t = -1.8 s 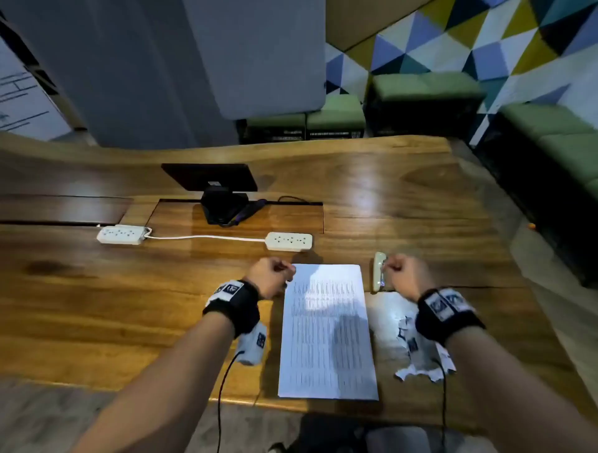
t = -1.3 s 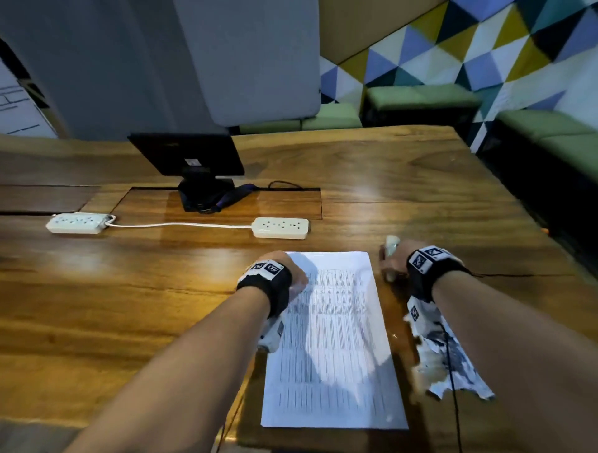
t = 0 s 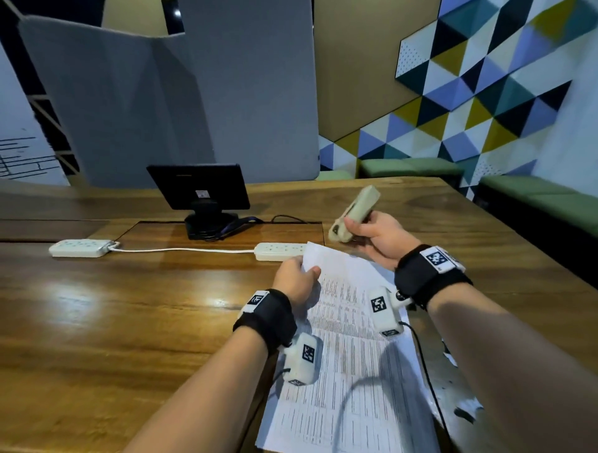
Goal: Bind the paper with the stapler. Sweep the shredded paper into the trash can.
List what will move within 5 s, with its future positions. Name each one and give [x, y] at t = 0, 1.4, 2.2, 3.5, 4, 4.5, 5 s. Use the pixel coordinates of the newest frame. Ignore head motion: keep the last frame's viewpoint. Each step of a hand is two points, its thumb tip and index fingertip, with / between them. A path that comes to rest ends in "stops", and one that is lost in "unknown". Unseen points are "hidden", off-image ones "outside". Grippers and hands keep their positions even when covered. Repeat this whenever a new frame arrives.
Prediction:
printed paper sheets: [348, 347] [351, 354] [349, 354] [332, 346] stops
beige stapler: [355, 214] [331, 224] [367, 209] [401, 283] stops
pile of shredded paper: [462, 392] [462, 392] [462, 392] [462, 392] [462, 392] [462, 392] [533, 397]
left hand: [320, 268]/[321, 268] [322, 263]/[323, 264] [311, 272]/[308, 266] outside unknown
right hand: [344, 222]/[344, 216] [319, 245]/[322, 227] [349, 221]/[360, 221] outside outside unknown

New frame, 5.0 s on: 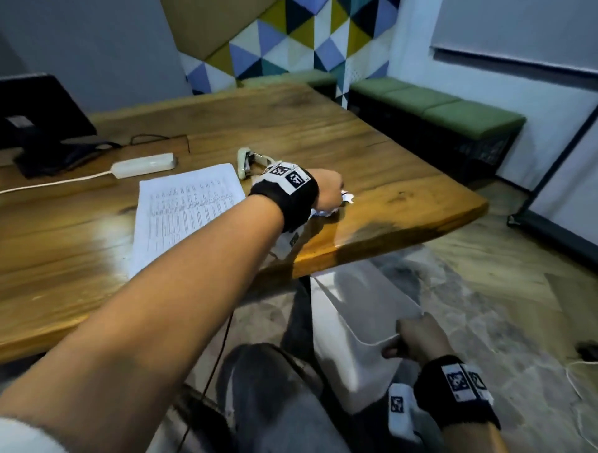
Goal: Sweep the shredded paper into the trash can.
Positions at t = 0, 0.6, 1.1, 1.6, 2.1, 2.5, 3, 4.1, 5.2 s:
pile of shredded paper: [334, 204] [322, 205] [323, 210] [334, 218] [340, 221] [353, 234] [339, 234] [321, 212] [348, 226]
white plastic trash can: [361, 329] [356, 320] [357, 317] [359, 314] [363, 317] [362, 318] [360, 318] [357, 313] [366, 312]
left hand: [331, 197]/[332, 199] [313, 184]/[297, 189] [309, 185]/[297, 190] [344, 191]/[338, 200] [368, 204]/[359, 214] [378, 223]/[361, 229] [344, 206]/[331, 219] [333, 180]/[318, 187] [372, 204]/[366, 209]
right hand: [395, 321]/[400, 324] [395, 325]/[389, 320] [395, 318]/[400, 302] [398, 318]/[399, 303] [398, 319]/[399, 309] [394, 321]/[395, 309] [391, 322]/[391, 313] [390, 315]/[396, 305] [397, 315]/[397, 308]

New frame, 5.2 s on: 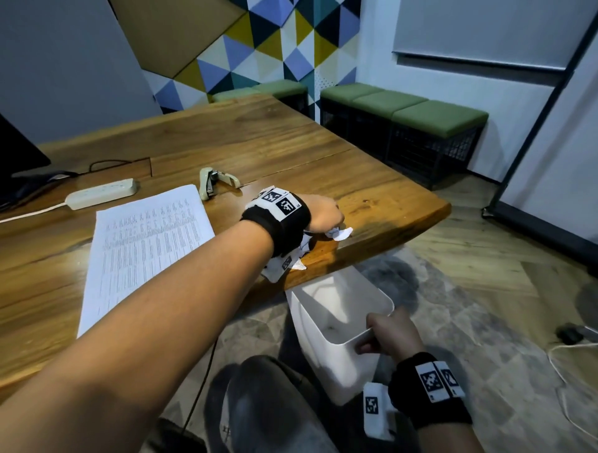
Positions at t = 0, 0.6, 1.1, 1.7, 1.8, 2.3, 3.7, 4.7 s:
pile of shredded paper: [313, 240] [294, 222] [301, 220] [298, 233] [299, 233] [307, 230] [310, 229] [312, 227]
left hand: [332, 218]/[328, 222] [366, 252]/[360, 264] [328, 237]/[318, 248] [309, 269]/[266, 234] [310, 262]/[271, 232] [305, 246]/[259, 220] [332, 285]/[318, 283] [341, 281]/[330, 261]

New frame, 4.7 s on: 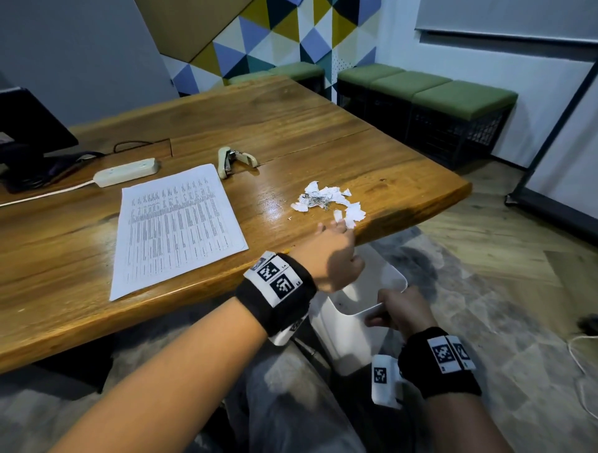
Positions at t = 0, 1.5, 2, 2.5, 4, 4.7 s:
white plastic trash can: [357, 308] [356, 316] [357, 293] [349, 295] [349, 295] [343, 300]
left hand: [357, 255]/[346, 237] [395, 264]/[408, 252] [320, 178]/[318, 182] [293, 190]/[295, 199] [363, 206]/[352, 218] [377, 223]/[363, 230]
right hand: [384, 304]/[381, 295] [386, 295]/[385, 288] [390, 293]/[390, 285] [382, 295]/[380, 285] [381, 292]/[384, 280] [375, 294]/[368, 290]

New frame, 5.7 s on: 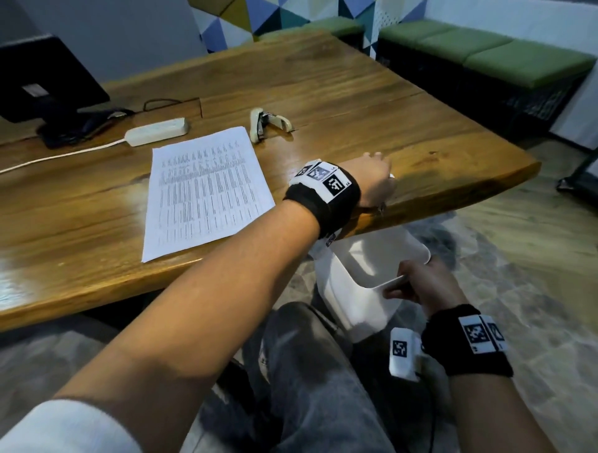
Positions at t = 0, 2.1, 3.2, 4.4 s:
white plastic trash can: [366, 278] [372, 277] [374, 283] [383, 288]
left hand: [388, 177]/[378, 179] [359, 195]/[348, 176] [387, 219]/[380, 180] [429, 232]/[410, 196]
right hand: [403, 275]/[397, 265] [410, 276]/[403, 269] [416, 283]/[408, 274] [425, 282]/[414, 274]

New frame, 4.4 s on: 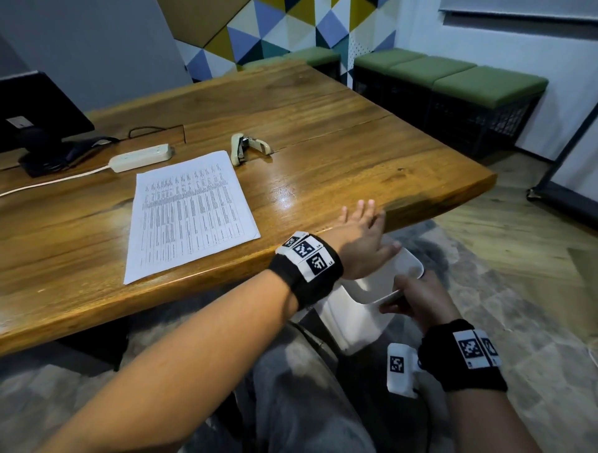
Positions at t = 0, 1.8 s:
white plastic trash can: [363, 299] [370, 356]
left hand: [397, 242]/[380, 210] [366, 324]/[356, 321]
right hand: [401, 290]/[391, 283] [402, 372]/[404, 384]

